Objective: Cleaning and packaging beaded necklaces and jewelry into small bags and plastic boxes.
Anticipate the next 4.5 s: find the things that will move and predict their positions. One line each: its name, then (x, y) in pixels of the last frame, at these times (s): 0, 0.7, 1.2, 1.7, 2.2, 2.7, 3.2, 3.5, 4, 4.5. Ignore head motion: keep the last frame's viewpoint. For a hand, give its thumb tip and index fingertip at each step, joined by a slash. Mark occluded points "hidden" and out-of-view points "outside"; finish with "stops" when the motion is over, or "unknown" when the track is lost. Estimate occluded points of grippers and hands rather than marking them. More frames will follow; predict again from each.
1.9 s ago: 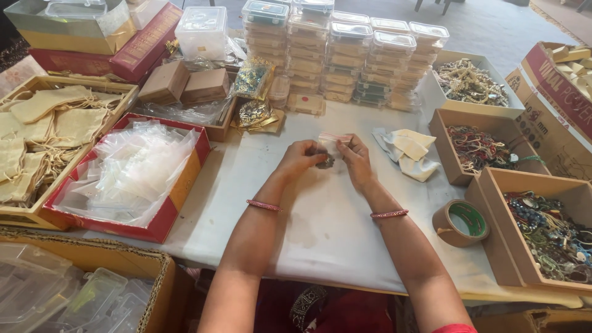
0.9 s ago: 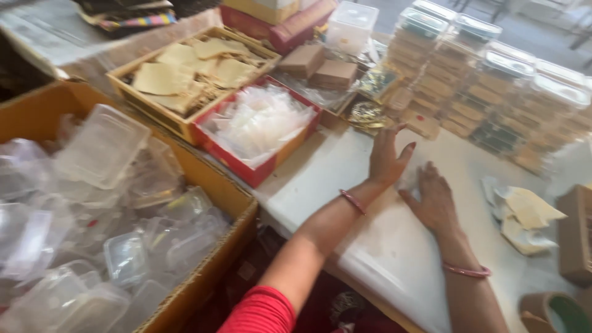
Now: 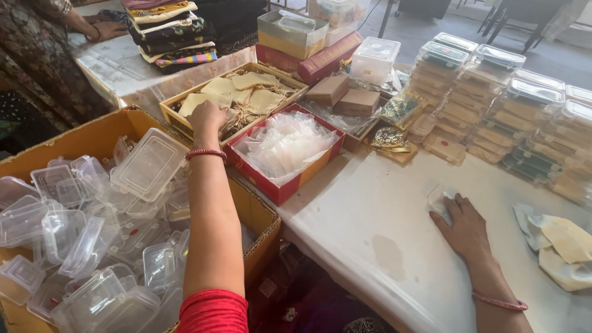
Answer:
small clear zip bag with beaded jewelry: (440, 200) (440, 200) (440, 200) (440, 204) (440, 209) (463, 210) (433, 196) (437, 199) (436, 200) (442, 201)
beige drawstring pouch: (200, 104) (325, 40) (440, 174) (437, 176) (433, 177) (431, 178) (436, 178) (431, 173) (438, 181) (442, 186)
left hand: (228, 112)/(218, 115) (324, 54)/(325, 52) (429, 192)/(428, 192) (429, 191)/(427, 188) (428, 194)/(430, 192) (422, 193)/(427, 195) (427, 202)/(437, 189) (429, 202)/(445, 191) (428, 195)/(444, 189) (431, 197)/(446, 192)
right hand: (433, 215)/(447, 197) (434, 214)/(448, 200) (443, 214)/(452, 208) (444, 215)/(452, 208) (437, 218)/(449, 208) (463, 216)/(479, 216) (440, 210)/(438, 204) (440, 211)/(438, 204) (442, 207)/(444, 196) (444, 207)/(457, 191)

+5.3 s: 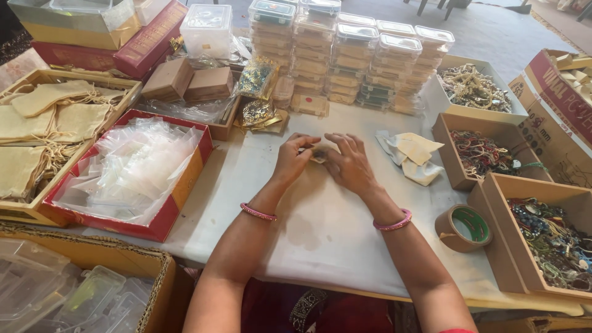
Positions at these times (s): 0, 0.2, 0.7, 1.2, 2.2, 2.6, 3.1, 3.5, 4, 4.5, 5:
beige drawstring pouch: (317, 154) (316, 152) (312, 156) (313, 155) (340, 159) (327, 165) (302, 157) stops
cream and white wiping cloth: (412, 155) (412, 155) (412, 155) (412, 155) (412, 155) (397, 158) (358, 163) (356, 145) (353, 139) (373, 149) (413, 176)
clear plastic box with hinged lid: hidden hidden hidden hidden hidden hidden hidden hidden outside (115, 217) (365, 150)
left hand: (310, 150)/(320, 139) (311, 145)/(317, 134) (308, 138)/(309, 129) (309, 136)/(308, 127) (326, 164)/(324, 140) (315, 159)/(318, 141) (305, 176)/(305, 177) (219, 182)/(217, 172) outside/(114, 330) (120, 248)/(102, 241) (331, 138)/(333, 136)
right hand: (324, 163)/(325, 152) (323, 160)/(328, 146) (317, 162)/(325, 155) (319, 160)/(325, 156) (366, 124)/(373, 115) (383, 160)/(387, 150) (355, 162)/(364, 154) (363, 149)/(370, 152) (362, 146)/(364, 142) (369, 153)/(382, 153) (379, 160)/(379, 154)

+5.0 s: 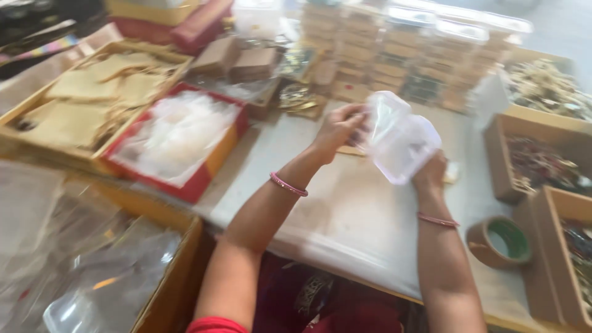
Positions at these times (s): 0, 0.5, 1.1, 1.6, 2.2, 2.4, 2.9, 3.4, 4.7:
cream and white wiping cloth: (448, 172) (398, 104) (380, 121) (379, 118) (358, 119) (374, 123) (381, 125) (382, 113) (370, 123)
clear plastic box with hinged lid: (398, 139) (356, 126) (371, 113) (365, 120) (359, 108) (360, 111) (363, 116) (362, 128) (374, 119)
left hand: (364, 122)/(367, 121) (350, 122)/(349, 113) (348, 118)/(370, 118) (355, 119)/(376, 126) (347, 116)/(366, 113) (334, 111)/(362, 105) (338, 114)/(367, 107) (358, 128)/(375, 126) (346, 123)/(374, 123)
right hand: (416, 153)/(418, 147) (390, 135)/(397, 116) (352, 154)/(360, 124) (355, 150)/(368, 121) (344, 161)/(351, 130) (360, 151)/(360, 132) (362, 148)/(368, 136) (370, 145)/(373, 125) (350, 157)/(352, 134)

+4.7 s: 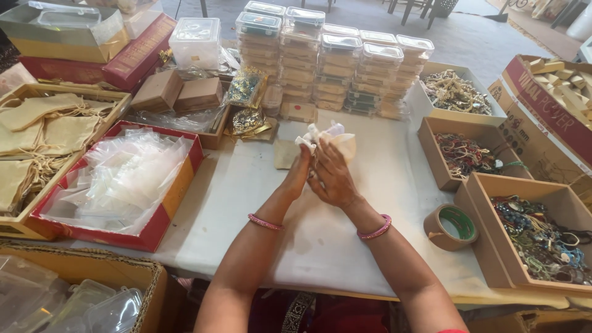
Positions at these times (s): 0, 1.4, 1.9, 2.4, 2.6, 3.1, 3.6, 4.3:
cream and white wiping cloth: (329, 142) (319, 149) (344, 146) (319, 166) (328, 145) (339, 138) (366, 133) (327, 135)
clear plastic box with hinged lid: (327, 137) (296, 125) (316, 127) (309, 139) (310, 136) (312, 140) (320, 149) (307, 153)
left hand: (303, 144)/(327, 140) (290, 134)/(298, 119) (299, 137)/(291, 130) (309, 142)/(316, 138) (314, 147)/(320, 138) (313, 153)/(313, 135) (316, 157)/(319, 139) (300, 140)/(319, 139)
right hand: (312, 175)/(311, 154) (302, 178)/(304, 152) (327, 151)/(336, 139) (320, 173)/(316, 156) (318, 162)/(324, 145) (338, 149)/(342, 137) (372, 140)/(374, 141) (321, 161)/(324, 148)

